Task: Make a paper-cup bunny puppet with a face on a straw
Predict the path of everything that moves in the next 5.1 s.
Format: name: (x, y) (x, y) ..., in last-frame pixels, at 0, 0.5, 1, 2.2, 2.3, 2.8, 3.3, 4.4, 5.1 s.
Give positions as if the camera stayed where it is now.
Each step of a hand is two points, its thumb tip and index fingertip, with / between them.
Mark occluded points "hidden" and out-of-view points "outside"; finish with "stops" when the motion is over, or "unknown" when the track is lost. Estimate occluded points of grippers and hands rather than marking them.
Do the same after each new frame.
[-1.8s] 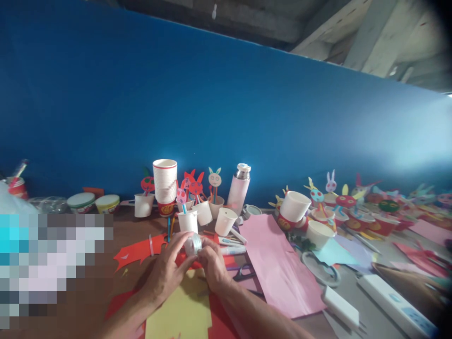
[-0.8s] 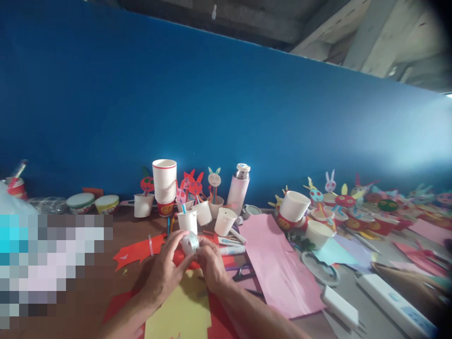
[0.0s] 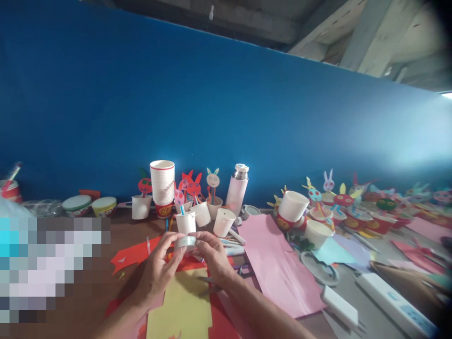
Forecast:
clear tape roll: (185, 242) (180, 244) (181, 248) (180, 244) (180, 244) (182, 250) (184, 247) (177, 261) (179, 261)
left hand: (183, 247)/(183, 239) (184, 248)/(181, 242) (186, 252)/(185, 248) (183, 247)/(181, 243) (183, 248)/(182, 243) (188, 253)/(187, 249) (187, 249)/(183, 245) (195, 250)/(197, 247) (193, 254)/(196, 248)
right hand: (197, 242)/(192, 238) (196, 242)/(190, 241) (196, 246)/(191, 249) (198, 238)/(191, 241) (196, 239)/(190, 241) (199, 243)/(195, 248) (199, 235)/(199, 243) (197, 243)/(194, 249) (197, 244)/(194, 249)

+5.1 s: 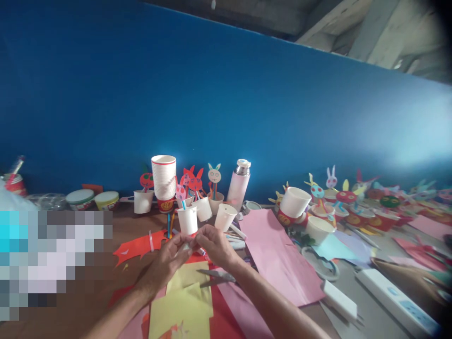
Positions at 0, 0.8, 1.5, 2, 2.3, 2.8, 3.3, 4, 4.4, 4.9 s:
black-handled scissors: (227, 276) (227, 276) (227, 276) (227, 276) (227, 276) (227, 276) (229, 279) (234, 293) (234, 289) (246, 285)
small yellow paper square: (190, 276) (190, 276) (190, 276) (190, 276) (190, 276) (190, 276) (190, 276) (190, 276) (190, 276) (216, 252)
left hand: (194, 247)/(197, 242) (193, 250)/(197, 244) (195, 247)/(196, 247) (193, 243)/(195, 248) (193, 245)/(196, 248) (192, 244)/(193, 251) (190, 243)/(191, 248) (187, 238)/(189, 241) (186, 237)/(188, 241) (184, 234)/(187, 238)
right hand: (199, 238)/(196, 243) (200, 237)/(199, 241) (198, 235)/(198, 243) (198, 238)/(197, 247) (198, 238)/(197, 247) (211, 222)/(207, 232) (246, 276)/(238, 273) (260, 276)/(247, 274) (257, 300)/(242, 281) (271, 297)/(254, 282)

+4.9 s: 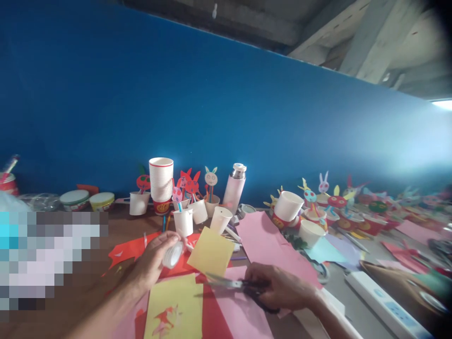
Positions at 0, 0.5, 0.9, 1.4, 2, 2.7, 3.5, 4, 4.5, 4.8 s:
clear tape roll: (172, 254) (181, 262) (188, 272) (193, 282) (192, 286) (192, 287) (187, 275) (187, 267) (192, 264) (194, 268)
black-handled scissors: (239, 285) (235, 283) (231, 282) (224, 281) (226, 283) (229, 276) (229, 272) (229, 273) stops
left hand: (179, 236)/(182, 240) (189, 243)/(191, 249) (198, 251)/(199, 255) (204, 262)/(205, 266) (205, 265)/(205, 270) (204, 266)/(206, 273) (192, 251)/(196, 256) (191, 253)/(198, 248) (199, 250)/(198, 241) (204, 256)/(201, 241)

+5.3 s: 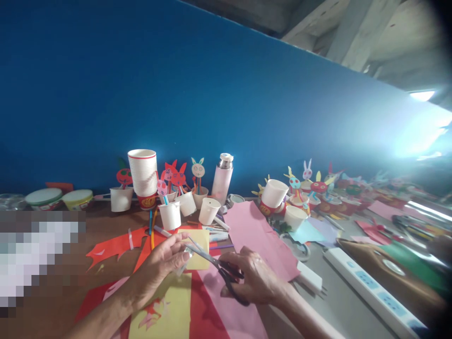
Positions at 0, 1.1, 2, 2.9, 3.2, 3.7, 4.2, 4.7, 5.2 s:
clear tape roll: (180, 261) (177, 257) (181, 263) (179, 263) (181, 260) (179, 280) stops
black-handled scissors: (215, 264) (217, 264) (216, 266) (217, 268) (222, 258) (218, 262) (210, 269) (209, 275) (210, 275)
small piece of clear tape: hidden hidden hidden hidden hidden (186, 250) (179, 243) (184, 257) (188, 268)
left hand: (190, 248)/(189, 233) (185, 242)/(182, 229) (190, 254)/(189, 232) (188, 253)/(186, 232) (187, 255)/(187, 236) (185, 251)/(188, 250) (181, 241)/(183, 245) (183, 260)/(185, 262) (187, 267)/(190, 274)
right hand: (221, 297)/(221, 270) (224, 291)/(223, 270) (220, 302)/(224, 278) (222, 298)/(230, 284) (224, 284)/(223, 263) (226, 276)/(224, 264) (231, 272)/(221, 265) (228, 280)/(223, 277) (227, 281)/(221, 276)

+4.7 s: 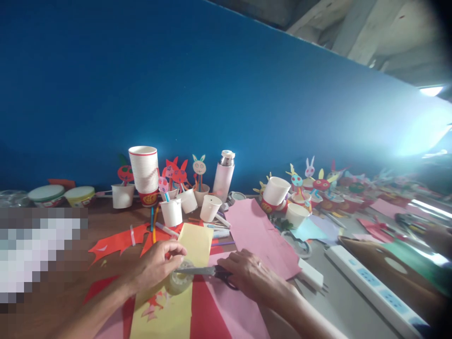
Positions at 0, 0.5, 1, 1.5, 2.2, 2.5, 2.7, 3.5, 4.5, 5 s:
small piece of clear tape: (185, 253) (189, 265) (186, 251) (181, 245) (179, 230) (177, 231) (177, 232) (179, 233) (192, 219) (188, 220)
left hand: (184, 256)/(186, 259) (188, 264)/(191, 270) (188, 253)/(184, 262) (185, 242)/(183, 250) (178, 230)/(174, 238) (178, 230)/(174, 237) (178, 232)/(175, 237) (179, 232)/(179, 239) (156, 224)/(153, 236) (170, 237)/(171, 245)
right hand: (229, 277)/(224, 274) (228, 278)/(222, 272) (229, 274)/(225, 272) (229, 268)/(223, 272) (188, 228)/(182, 232) (184, 230)/(181, 236) (183, 233)/(182, 238) (184, 233)/(188, 240) (192, 218)/(194, 224) (191, 219)/(195, 225)

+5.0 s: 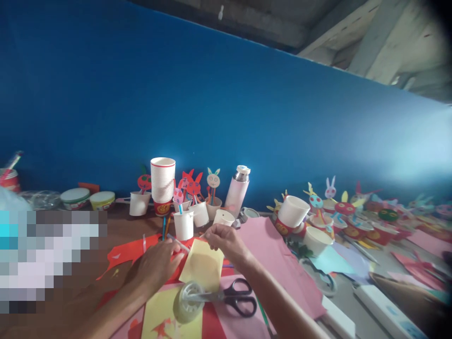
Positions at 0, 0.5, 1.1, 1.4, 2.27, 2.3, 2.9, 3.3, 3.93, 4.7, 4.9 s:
small piece of clear tape: (201, 235) (202, 236) (205, 231) (209, 228) (207, 212) (206, 212) (202, 210) (200, 212) stops
small red paper cutout: hidden hidden (189, 225) (199, 212) (197, 210) (198, 210) (200, 211) stops
right hand: (205, 235)/(208, 241) (205, 235)/(208, 241) (211, 226)/(213, 234) (213, 225)/(215, 232) (213, 208)/(210, 210) (212, 208)/(209, 210) (207, 210)/(204, 213) (205, 211)/(203, 214) (207, 210)/(205, 214) (204, 211)/(202, 214) (203, 211)/(200, 215)

